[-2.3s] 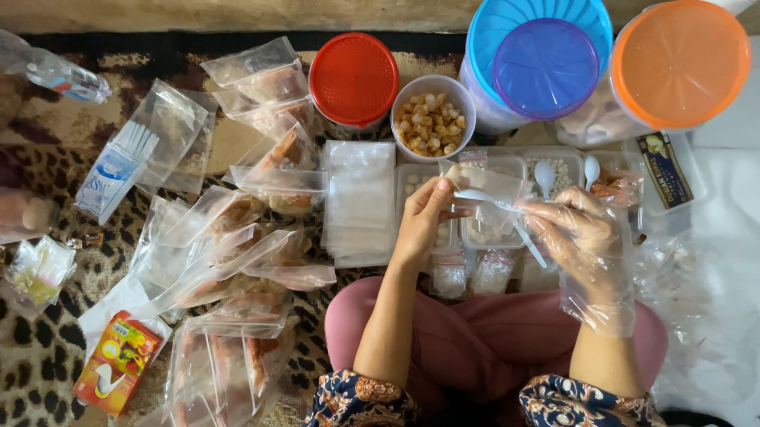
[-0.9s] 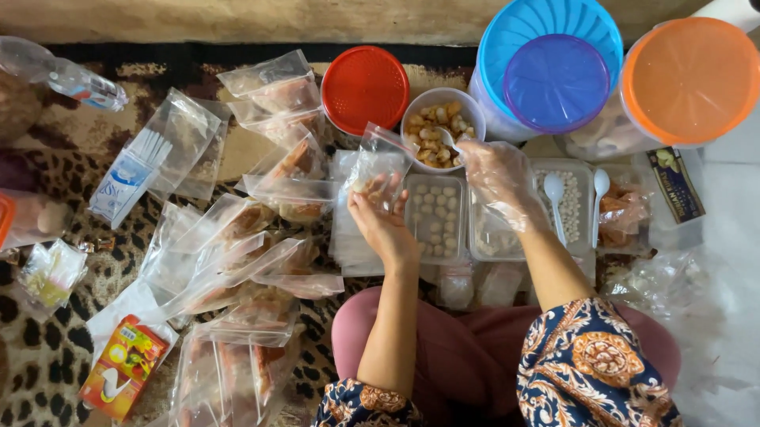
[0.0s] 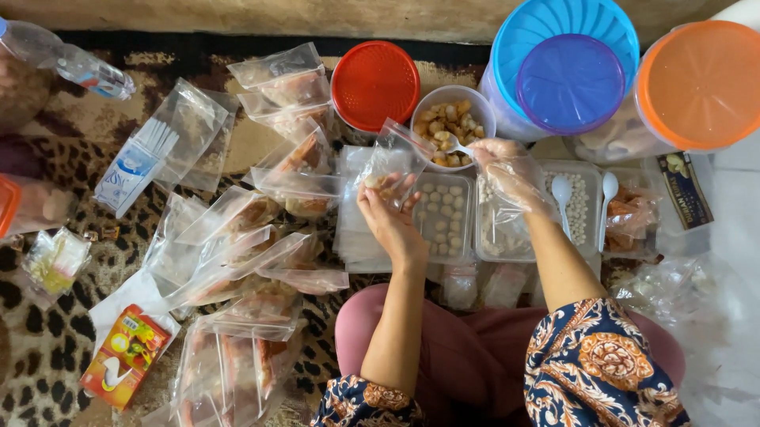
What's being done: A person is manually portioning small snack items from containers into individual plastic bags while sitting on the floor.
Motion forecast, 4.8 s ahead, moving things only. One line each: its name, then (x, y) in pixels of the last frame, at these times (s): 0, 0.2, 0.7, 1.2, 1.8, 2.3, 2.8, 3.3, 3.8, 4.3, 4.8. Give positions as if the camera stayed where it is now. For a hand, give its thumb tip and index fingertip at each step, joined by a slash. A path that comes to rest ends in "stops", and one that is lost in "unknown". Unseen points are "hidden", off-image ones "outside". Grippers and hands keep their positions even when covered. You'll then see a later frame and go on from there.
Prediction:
white plastic spoon: (461, 147) (463, 149) (470, 136) (441, 141) (470, 129) (455, 134) (446, 139) (449, 144) (445, 148) (452, 146) (455, 142)
right hand: (469, 151)/(468, 148) (472, 153)/(469, 149) (492, 158)/(480, 147) (454, 148)/(451, 155) (504, 144)/(494, 145) (478, 154)/(466, 144) (455, 148)/(452, 152) (459, 144)/(452, 141) (452, 144)/(444, 142) (467, 151)/(462, 145) (469, 151)/(460, 143)

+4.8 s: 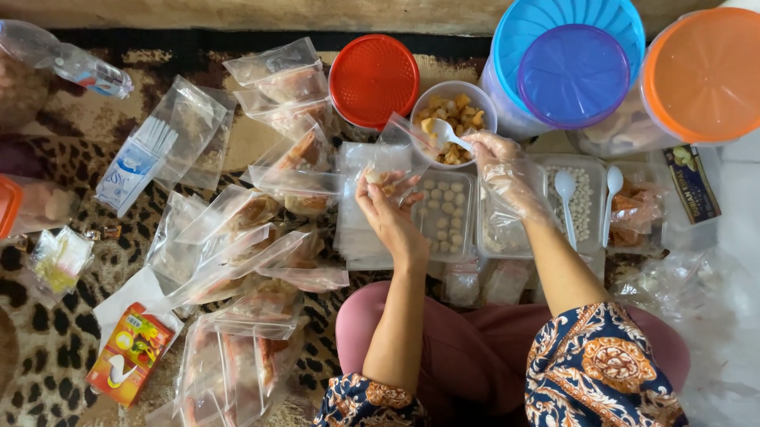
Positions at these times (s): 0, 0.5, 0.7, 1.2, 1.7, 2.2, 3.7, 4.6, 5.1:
small clear zip bag: (395, 155) (406, 156) (415, 155) (419, 160) (425, 163) (435, 179) (411, 188) (403, 185) (405, 183)
white plastic spoon: (456, 139) (492, 129) (502, 129) (495, 144) (491, 150) (481, 159) (496, 142) (455, 154) (457, 150)
left hand: (366, 188)/(366, 175) (370, 188)/(376, 173) (379, 184)/(386, 169) (382, 184)/(392, 173) (390, 182)/(401, 179) (413, 179)/(423, 176) (378, 191)/(385, 182) (365, 193)/(376, 190) (367, 191)/(376, 191)
right hand: (471, 149)/(462, 140) (513, 144)/(505, 132) (535, 142)/(517, 133) (533, 157)/(515, 148) (532, 157)/(514, 153) (517, 160)/(504, 155) (528, 163)/(522, 149) (478, 156)/(470, 155) (479, 148)/(469, 144)

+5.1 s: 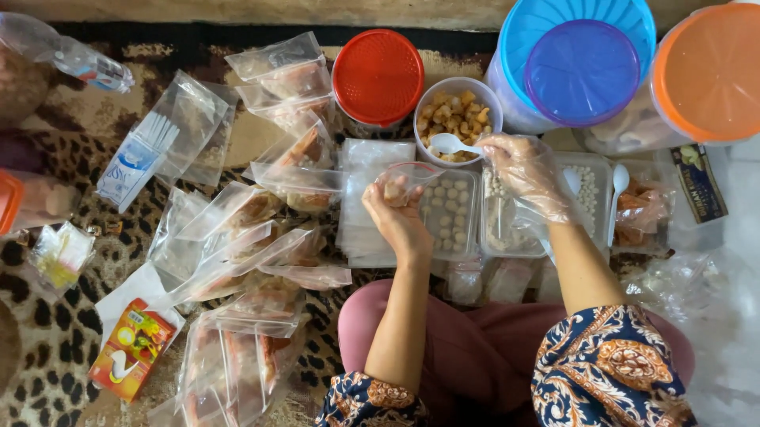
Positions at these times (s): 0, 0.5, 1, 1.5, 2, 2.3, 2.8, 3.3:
small clear zip bag: (407, 180) (407, 180) (406, 179) (406, 179) (407, 180) (408, 181) (435, 188) (473, 229)
white plastic spoon: (461, 147) (450, 148) (471, 142) (468, 148) (463, 150) (464, 151) (518, 160) (558, 260)
left hand: (369, 188)/(378, 188) (369, 187)/(378, 187) (367, 186)/(376, 186) (366, 185)/(374, 185) (366, 186)/(375, 186) (369, 185)/(377, 186) (405, 179)/(406, 185) (452, 222)/(453, 222)
right hand: (483, 145)/(473, 141) (470, 148)/(464, 145) (500, 143)/(489, 140) (493, 140)/(489, 146) (490, 144)/(481, 148) (486, 149)/(480, 145) (552, 166)/(541, 156) (601, 265)/(588, 258)

